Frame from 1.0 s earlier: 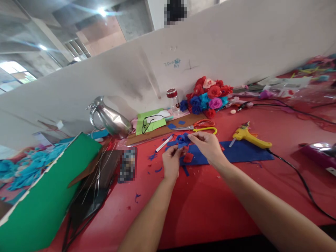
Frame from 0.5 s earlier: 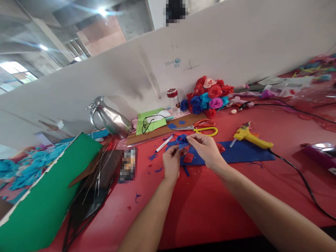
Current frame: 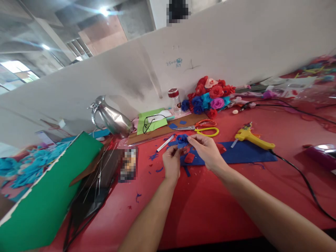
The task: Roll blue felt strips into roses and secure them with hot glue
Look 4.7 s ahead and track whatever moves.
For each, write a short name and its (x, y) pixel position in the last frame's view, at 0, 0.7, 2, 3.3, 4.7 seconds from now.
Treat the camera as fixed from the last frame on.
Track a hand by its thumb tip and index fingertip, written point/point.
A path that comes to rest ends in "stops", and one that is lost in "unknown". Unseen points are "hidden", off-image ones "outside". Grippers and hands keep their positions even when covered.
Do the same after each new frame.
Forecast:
right hand: (187, 137)/(187, 143) (190, 138)/(187, 143) (180, 147)/(181, 147) (181, 148)/(186, 151) (181, 150)/(184, 149)

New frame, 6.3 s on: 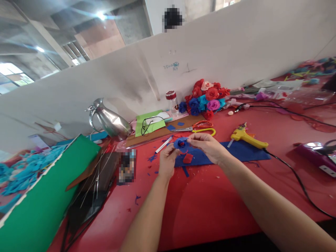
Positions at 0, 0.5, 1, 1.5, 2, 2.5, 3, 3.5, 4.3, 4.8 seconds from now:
blue felt rose: (181, 143) (183, 146) (181, 142) (182, 140) (178, 138) (177, 137) (182, 138) (186, 140) (189, 142) (190, 141)
yellow hot glue gun: (246, 137) (246, 137) (246, 137) (246, 137) (246, 137) (243, 135) (245, 135) (235, 141) (212, 154) (211, 154)
left hand: (183, 148)/(182, 150) (185, 150)/(184, 152) (182, 147)/(182, 149) (183, 147)/(182, 150) (180, 146)/(177, 146) (180, 146)/(178, 144) (181, 147)/(181, 145) (183, 149)/(184, 147) (182, 150)/(186, 148) (181, 150)/(187, 148)
right hand: (186, 142)/(189, 144) (186, 139)/(189, 144) (188, 134)/(190, 142) (186, 140)/(189, 144) (186, 140)/(189, 144) (237, 137)/(238, 131) (251, 141)/(251, 132) unknown

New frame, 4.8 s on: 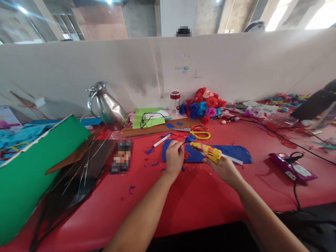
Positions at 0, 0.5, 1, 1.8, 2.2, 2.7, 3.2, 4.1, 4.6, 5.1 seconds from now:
blue felt rose: (190, 139) (191, 139) (190, 140) (189, 138) (187, 134) (186, 133) (191, 134) (186, 138) (186, 136) (185, 134)
yellow hot glue gun: (210, 151) (211, 151) (211, 149) (234, 139) (234, 143) (233, 147) stops
left hand: (180, 146)/(185, 145) (181, 146)/(186, 145) (181, 147)/(187, 145) (179, 146)/(184, 143) (179, 141)/(182, 141) (180, 143)/(182, 142) (184, 145)/(185, 146) (186, 143)/(184, 145) stops
right hand: (202, 158)/(201, 156) (203, 157)/(202, 157) (203, 154)/(203, 155) (229, 143)/(232, 145) (232, 146)/(235, 142) (184, 141)/(182, 142) (187, 141)/(188, 143) (186, 148)/(188, 149) (187, 146)/(189, 147) (187, 144)/(187, 148)

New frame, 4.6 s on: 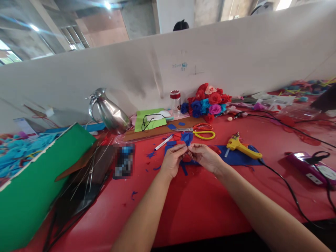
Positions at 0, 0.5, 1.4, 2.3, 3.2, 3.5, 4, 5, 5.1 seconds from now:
blue felt rose: (187, 139) (185, 137) (188, 139) (188, 139) (195, 136) (194, 138) (192, 138) (190, 140) (187, 141)
left hand: (189, 149)/(187, 147) (189, 148)/(186, 146) (187, 148)/(187, 148) (186, 149)/(188, 150) (146, 145)/(142, 137) (138, 152)/(126, 141) (134, 152)/(123, 141) (184, 149)/(184, 147) (184, 151)/(183, 150)
right hand: (188, 150)/(191, 150) (188, 147)/(189, 151) (189, 146)/(189, 147) (186, 147)/(187, 148) (188, 145)/(192, 148) (188, 147)/(191, 149) (187, 147)/(190, 150) (186, 152)/(185, 155) (186, 154)/(185, 158)

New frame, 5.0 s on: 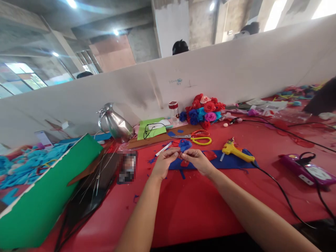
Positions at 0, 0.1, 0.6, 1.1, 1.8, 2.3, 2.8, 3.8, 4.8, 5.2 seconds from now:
blue felt rose: (185, 146) (183, 146) (181, 153) (178, 152) (176, 147) (174, 146) (175, 144) (187, 132) (176, 151) (173, 148)
left hand: (180, 154)/(180, 152) (180, 155)/(180, 155) (182, 160)/(183, 159) (179, 155)/(181, 153) (180, 154)/(179, 152) (179, 152)/(173, 152) (175, 154)/(173, 147) (175, 151)/(173, 154) (177, 151)/(175, 154) (175, 152)/(171, 162)
right hand: (181, 156)/(181, 160) (181, 157)/(181, 162) (182, 161)/(183, 165) (188, 149)/(187, 151) (188, 146)/(189, 151) (179, 161)/(178, 161) (182, 155)/(183, 158) (190, 146)/(190, 149) (182, 156)/(179, 159) (181, 157)/(178, 159)

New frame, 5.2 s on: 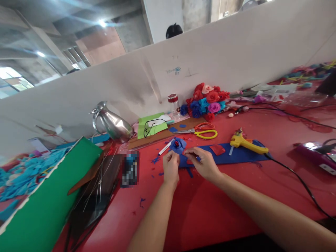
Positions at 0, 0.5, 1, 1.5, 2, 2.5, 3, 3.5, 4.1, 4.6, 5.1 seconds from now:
blue felt rose: (177, 145) (153, 138) (152, 138) (167, 141) (168, 143) (170, 143) (168, 144) (164, 146) (158, 142) (174, 145) (176, 139)
blue felt petal piece: hidden hidden hidden (185, 142) (181, 146) (184, 146) (183, 151) (180, 150) (175, 158) hidden hidden
small red fabric petal: (190, 161) (190, 161) (190, 161) (190, 161) (190, 161) (190, 161) (190, 161) (190, 161) (191, 159) (186, 150) (185, 148)
left hand: (180, 149)/(176, 161) (162, 143)/(163, 148) (156, 144)/(160, 150) (180, 149)/(178, 149) (182, 149)/(178, 153) (185, 150)/(181, 152) (184, 148)/(177, 155) (180, 147)/(174, 153) (171, 149)/(166, 150) (187, 151)/(183, 152) (177, 146)/(177, 150)
right hand: (187, 155)/(184, 157) (190, 150)/(190, 156) (179, 145)/(178, 147) (186, 148)/(188, 148) (187, 149)/(187, 151) (186, 147)/(188, 149) (185, 148)/(188, 151) (189, 144)/(191, 149) (193, 158)/(194, 157) (188, 155)/(186, 148) (192, 145)/(193, 145)

